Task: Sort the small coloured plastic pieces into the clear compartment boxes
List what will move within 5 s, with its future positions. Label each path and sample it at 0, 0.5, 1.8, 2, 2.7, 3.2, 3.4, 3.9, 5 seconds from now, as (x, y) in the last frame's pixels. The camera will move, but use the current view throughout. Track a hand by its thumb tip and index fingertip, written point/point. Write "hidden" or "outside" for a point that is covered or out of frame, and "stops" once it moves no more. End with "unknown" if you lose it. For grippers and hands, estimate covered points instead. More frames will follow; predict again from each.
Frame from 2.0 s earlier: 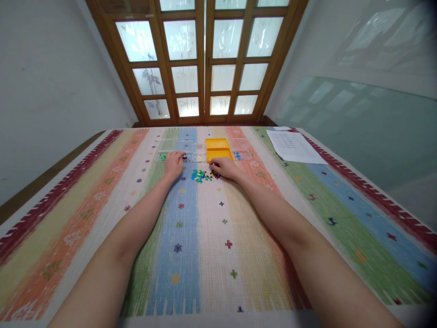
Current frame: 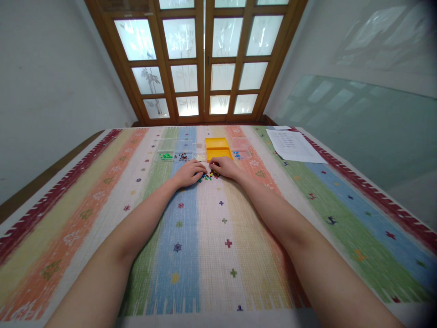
small white plastic piece: (206, 171) (196, 158) hidden hidden hidden hidden hidden hidden hidden
small green plastic piece: hidden hidden hidden hidden hidden (200, 163) (179, 151) (163, 152) (166, 153)
left hand: (203, 173)/(209, 175) (192, 160)/(198, 160) (214, 180)/(215, 178) (214, 180)/(216, 180) (212, 179)/(213, 180) (200, 165)/(201, 166) (179, 155)/(181, 155) (163, 153)/(163, 153) (166, 154)/(167, 153)
right hand: (211, 166)/(210, 167) (211, 166)/(210, 168) (214, 159)/(211, 160) (214, 159)/(211, 160) (214, 159)/(211, 160) (214, 159)/(212, 160) (215, 160)/(212, 160) (214, 160)/(212, 161) (215, 176)/(215, 175)

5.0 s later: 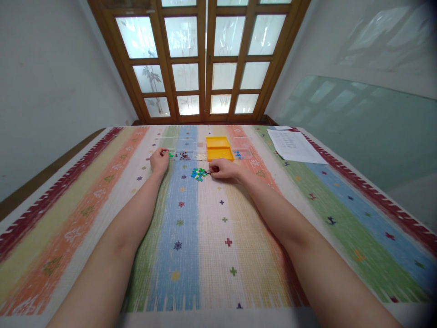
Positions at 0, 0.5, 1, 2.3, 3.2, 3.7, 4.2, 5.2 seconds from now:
small yellow plastic piece: hidden (210, 171) (214, 157) hidden hidden hidden hidden hidden
small yellow plastic piece: hidden hidden hidden hidden hidden hidden (215, 169) (224, 150)
left hand: (167, 153)/(168, 152) (168, 153)/(170, 152) (173, 153)/(175, 153) (179, 155)/(182, 155) (181, 157)/(184, 157) stops
right hand: (216, 175)/(216, 174) (215, 175)/(214, 176) (214, 159)/(216, 158) (204, 165)/(203, 165) (205, 160)/(205, 160) (208, 150)/(206, 150) (218, 170)/(217, 172) (225, 152)/(225, 152)

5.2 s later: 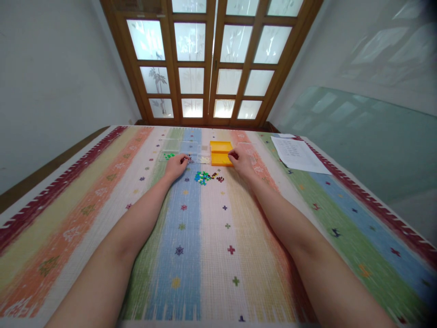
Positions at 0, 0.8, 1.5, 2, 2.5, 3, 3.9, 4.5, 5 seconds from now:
small dark red plastic piece: hidden hidden hidden hidden hidden hidden (221, 180) (193, 156) (187, 158)
left hand: (187, 160)/(189, 161) (187, 160)/(189, 161) (187, 161)/(190, 161) (187, 161)/(190, 161) (187, 161)/(190, 161) (193, 164)/(196, 164) (221, 183)/(223, 184) (192, 159)/(195, 158) (186, 156)/(187, 151)
right hand: (230, 156)/(229, 156) (226, 178)/(223, 179) (224, 181)/(224, 180) (220, 176)/(219, 175) (210, 155)/(208, 155) (223, 162)/(218, 162) (227, 165)/(222, 165) stops

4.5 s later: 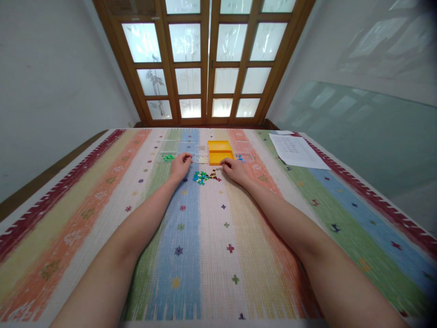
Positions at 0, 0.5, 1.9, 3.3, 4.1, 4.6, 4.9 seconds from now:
left hand: (190, 159)/(193, 158) (183, 156)/(185, 151) (215, 180)/(218, 179) (216, 181)/(219, 181) (207, 170)/(211, 169) (192, 160)/(195, 160) (195, 170)/(198, 171)

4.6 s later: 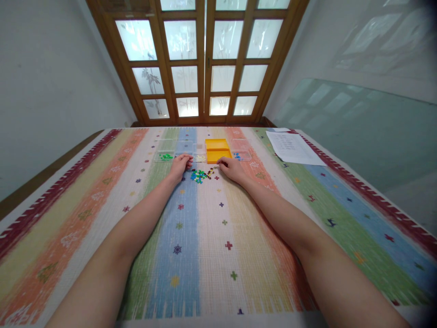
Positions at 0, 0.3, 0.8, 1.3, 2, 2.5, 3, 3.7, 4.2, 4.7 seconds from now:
small dark red plastic piece: (193, 169) (194, 169) (192, 168) (183, 156) hidden hidden hidden hidden hidden hidden
small dark red plastic piece: hidden hidden hidden hidden hidden hidden (212, 168) (208, 166) (208, 166) (182, 155)
left hand: (189, 158)/(192, 158) (193, 169)/(196, 169) (190, 169)/(193, 170) (181, 159)/(184, 157) (179, 157)/(181, 151) (185, 159)/(188, 157) (193, 165)/(197, 164) (207, 166)/(209, 168) (208, 167)/(209, 168) (181, 156)/(183, 157)
right hand: (221, 165)/(217, 165) (221, 165)/(217, 165) (221, 165)/(216, 165) (221, 165)/(216, 165) (219, 166)/(215, 167) (216, 170)/(211, 169) (215, 170)/(211, 169) (210, 167)/(209, 168) (210, 169)/(208, 168) (214, 170)/(212, 170)

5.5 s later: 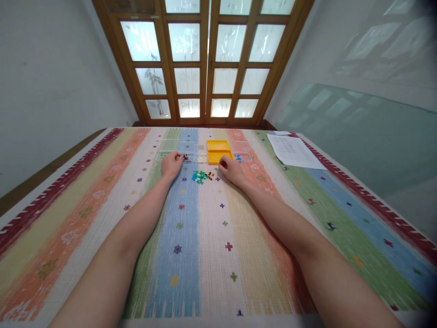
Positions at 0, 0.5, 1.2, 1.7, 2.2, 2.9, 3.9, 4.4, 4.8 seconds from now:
small yellow plastic piece: hidden hidden (213, 175) (213, 174) (225, 159) hidden hidden hidden hidden
small yellow plastic piece: hidden hidden hidden hidden hidden hidden (213, 170) (230, 156) hidden
left hand: (181, 157)/(182, 158) (186, 159)/(187, 160) (186, 159)/(187, 161) (192, 164)/(193, 166) stops
right hand: (221, 166)/(220, 166) (230, 159)/(227, 158) (217, 173)/(214, 175) (215, 174)/(213, 176) (226, 160)/(224, 161) (221, 166)/(218, 166) (214, 172)/(214, 173) (230, 156)/(229, 158) (219, 167)/(217, 168)

